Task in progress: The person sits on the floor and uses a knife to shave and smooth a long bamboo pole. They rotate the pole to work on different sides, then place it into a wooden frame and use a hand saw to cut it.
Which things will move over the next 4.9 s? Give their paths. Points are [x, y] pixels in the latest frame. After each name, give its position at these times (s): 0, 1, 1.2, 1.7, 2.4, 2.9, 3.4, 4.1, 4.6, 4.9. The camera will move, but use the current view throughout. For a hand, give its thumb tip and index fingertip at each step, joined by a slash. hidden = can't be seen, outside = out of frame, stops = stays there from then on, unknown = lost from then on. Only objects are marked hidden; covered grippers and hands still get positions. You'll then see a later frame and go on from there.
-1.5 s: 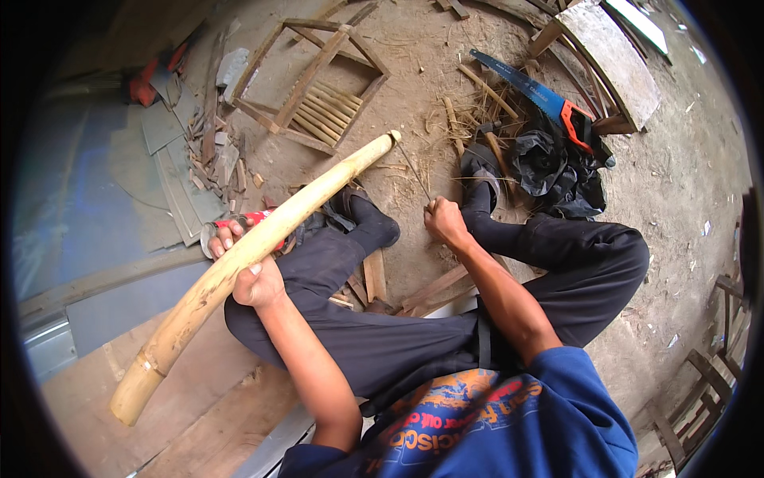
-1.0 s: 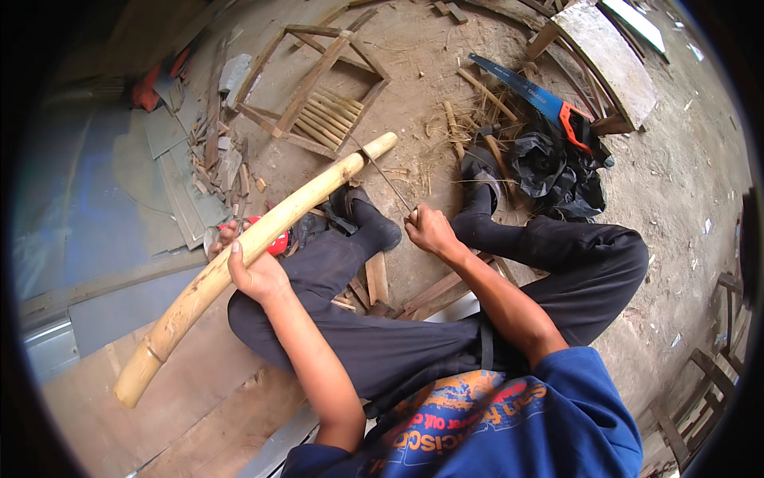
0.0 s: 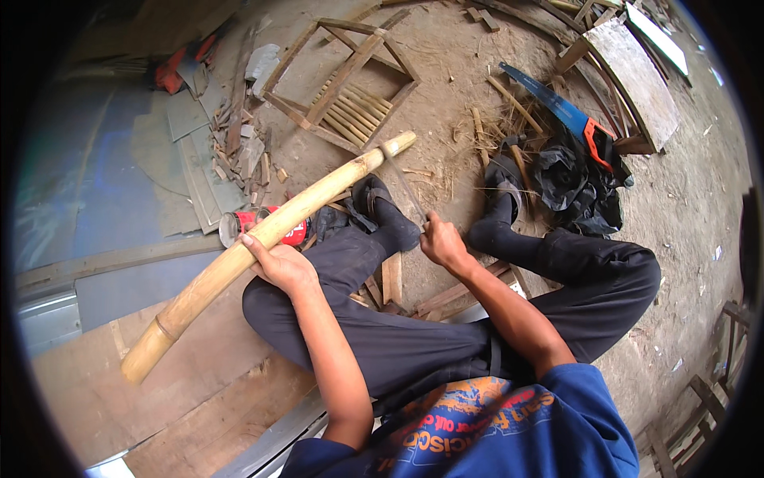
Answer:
long knife: [408, 190] [375, 217] [382, 208] [387, 203] [392, 200] [388, 204] [380, 208] [409, 192] [413, 189] [403, 195]
left hand: [241, 241]/[248, 225] [247, 242]/[238, 243] [246, 238]/[237, 240] [244, 237]/[238, 242] [249, 231]/[242, 238] [249, 232]/[243, 236] [252, 234]/[243, 239] [254, 243]/[250, 238] stops

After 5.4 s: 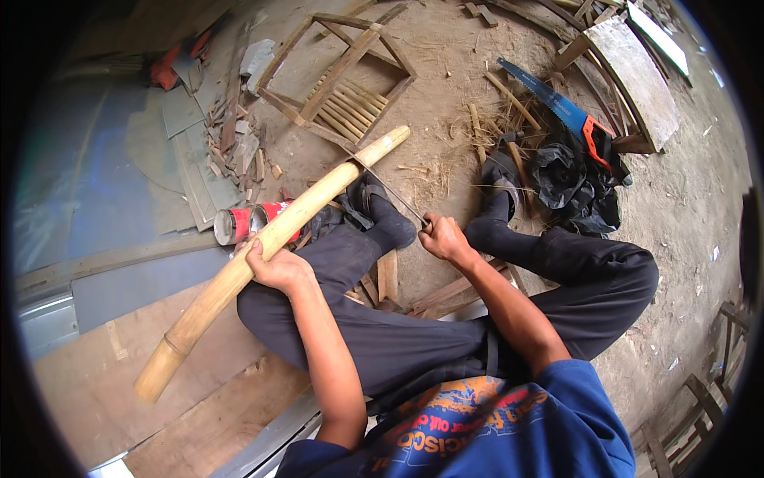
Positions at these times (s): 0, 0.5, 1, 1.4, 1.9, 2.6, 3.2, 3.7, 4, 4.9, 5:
long bamboo pole: [267, 241] [264, 238] [263, 240] [267, 235] [275, 238] [278, 235] [278, 234] [281, 235] [279, 237] [282, 234] [283, 230]
long knife: [394, 194] [389, 196] [375, 203] [372, 176] [343, 172] [345, 167] [354, 161] [350, 172] [347, 168] [377, 174] [415, 166]
left hand: [250, 244]/[245, 235] [247, 234]/[245, 232] [247, 234]/[244, 233] [243, 233]/[240, 236] [241, 249]/[241, 251] stops
right hand: [422, 235]/[424, 227] [420, 235]/[426, 229] [411, 242]/[415, 233] [400, 215]/[403, 208] [379, 205]/[382, 197] [378, 199]/[385, 192] [390, 192]/[396, 187] [390, 206]/[394, 198] [385, 205]/[389, 197] [415, 208]/[420, 204] [427, 198]/[432, 195]

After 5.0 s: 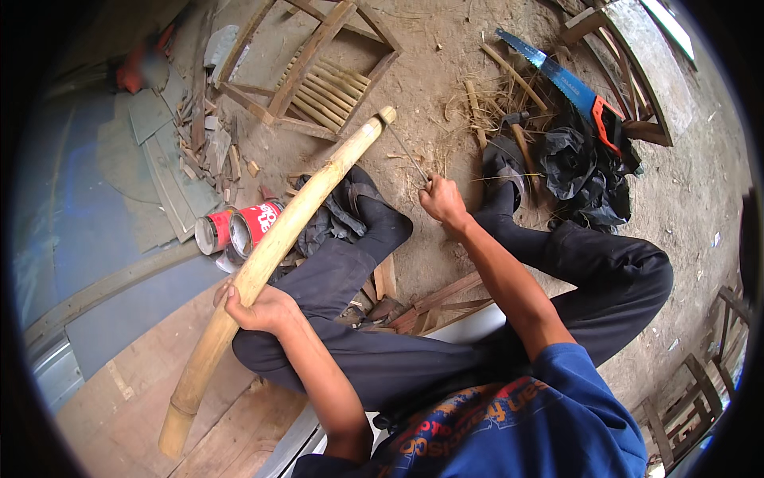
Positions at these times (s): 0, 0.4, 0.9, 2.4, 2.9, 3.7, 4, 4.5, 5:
long bamboo pole: [265, 255] [266, 254] [262, 262] [253, 275] [254, 275] [253, 272] [249, 283] stops
long knife: [408, 154] [406, 155] [358, 186] [352, 186] [354, 163] [393, 166] [372, 187] [352, 206] [365, 199]
left hand: [227, 289]/[225, 286] [225, 291]/[218, 287] [229, 291]/[223, 284] [248, 297]/[226, 281] [249, 293]/[227, 280] [247, 295]/[223, 279] [256, 301]/[227, 279] stops
right hand: [424, 190]/[429, 185] [427, 195]/[432, 194] [404, 221]/[406, 210] [398, 215]/[400, 205] [407, 203]/[413, 194] [425, 212]/[430, 204] [407, 223]/[411, 212] [412, 230]/[415, 217] [418, 226]/[423, 218]

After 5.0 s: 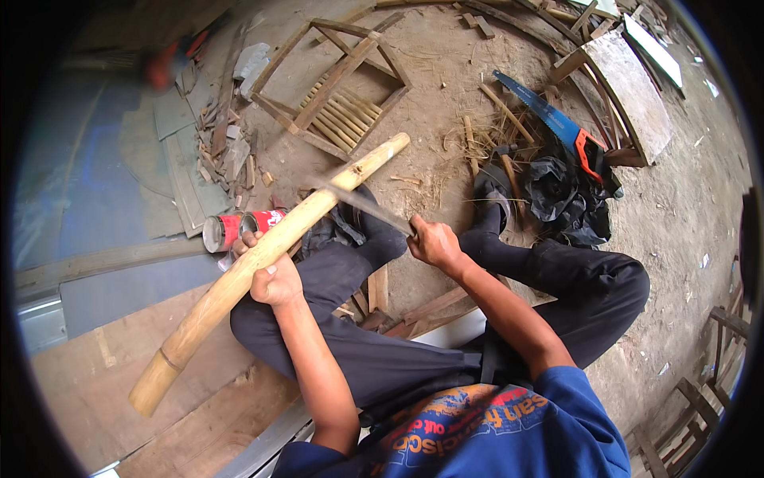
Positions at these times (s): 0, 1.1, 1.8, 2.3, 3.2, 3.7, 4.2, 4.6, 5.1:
long bamboo pole: [263, 252] [262, 254] [263, 251] [261, 251] [260, 255] [259, 245] [273, 240] [271, 239] [267, 232]
long knife: [370, 208] [387, 196] [401, 190] [369, 207] [363, 215] [377, 206] [406, 191] [396, 197] [399, 194]
left hand: [267, 267]/[243, 246] [268, 266]/[245, 243] [268, 265]/[247, 244] [270, 269]/[243, 243] [276, 275]/[245, 238] [273, 272]/[241, 227] [238, 246]/[243, 235] [239, 249]/[242, 237] [242, 243]/[241, 223]
right hand: [414, 236]/[419, 230] [423, 236]/[426, 228] [421, 225]/[425, 219] [403, 245]/[407, 234] [404, 254]/[407, 242] [407, 244]/[411, 234] [415, 238]/[422, 231] [415, 240]/[422, 233] [417, 233]/[424, 226]

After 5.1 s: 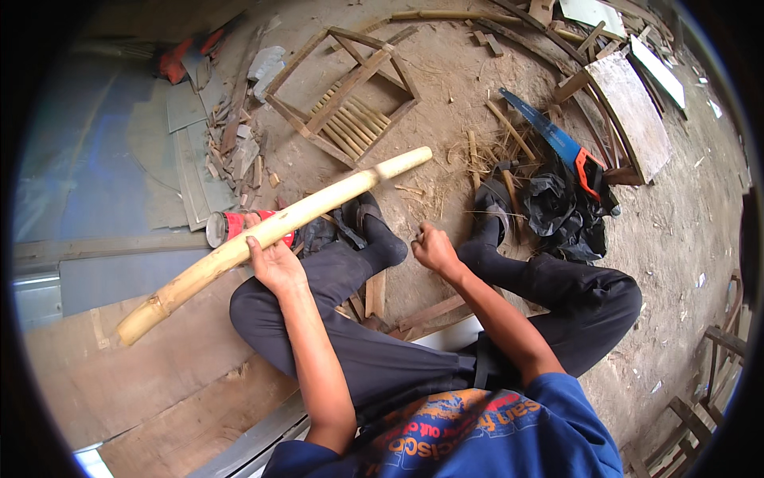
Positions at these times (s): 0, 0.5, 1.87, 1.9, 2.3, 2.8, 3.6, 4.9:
long bamboo pole: [271, 229] [270, 232] [279, 246] [279, 241] [280, 239] [284, 237] [284, 234] [285, 228]
long knife: [400, 203] [380, 216] [372, 222] [391, 215] [404, 208] [415, 201] [426, 200] [418, 199]
left hand: [247, 238]/[246, 220] [252, 247]/[244, 223] [263, 258]/[257, 240] [263, 258]/[257, 239] [267, 256]/[261, 238] [268, 257]/[260, 236] [267, 258]/[256, 230] [263, 257]/[250, 223]
right hand: [416, 242]/[423, 235] [411, 253]/[416, 246] [420, 246]/[425, 240] [419, 245]/[425, 239] [420, 242]/[425, 237] [425, 239]/[431, 234] [435, 241]/[441, 235] [438, 231]/[442, 229]

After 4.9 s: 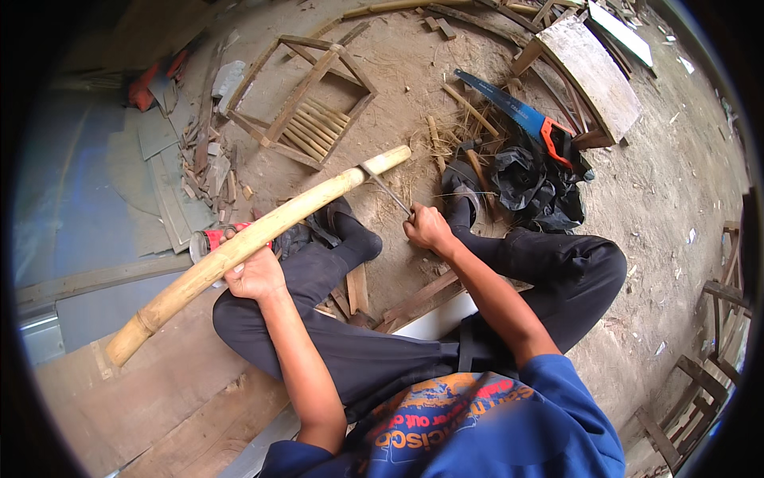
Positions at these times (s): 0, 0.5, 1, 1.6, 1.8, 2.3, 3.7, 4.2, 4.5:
long bamboo pole: [255, 235] [253, 221] [234, 175] [207, 119] [201, 112] [253, 77] [442, 115] [396, 112] [381, 109]
long knife: [388, 191] [431, 184] [447, 170] [445, 182] [452, 176] [478, 164] stops
wooden frame with bamboo slats: [302, 100] [302, 100] [302, 100] [302, 100] [302, 100] [302, 100] [305, 101] [301, 113] [314, 120]
left hand: [237, 266]/[222, 235] [227, 243]/[219, 218] [219, 170]/[223, 170] [201, 101]/[204, 108] [193, 97]/[198, 100] [228, 47]/[253, 48] [309, 126]/[297, 129] [319, 131]/[308, 143] [285, 83]/[288, 91]
right hand: [411, 221]/[415, 218] [435, 212]/[441, 218] [447, 196]/[458, 201] [448, 216]/[462, 204] [465, 205]/[477, 191] [438, 136]/[432, 107] [525, 170]/[524, 153] [457, 134]/[454, 118] [424, 118]/[422, 104]

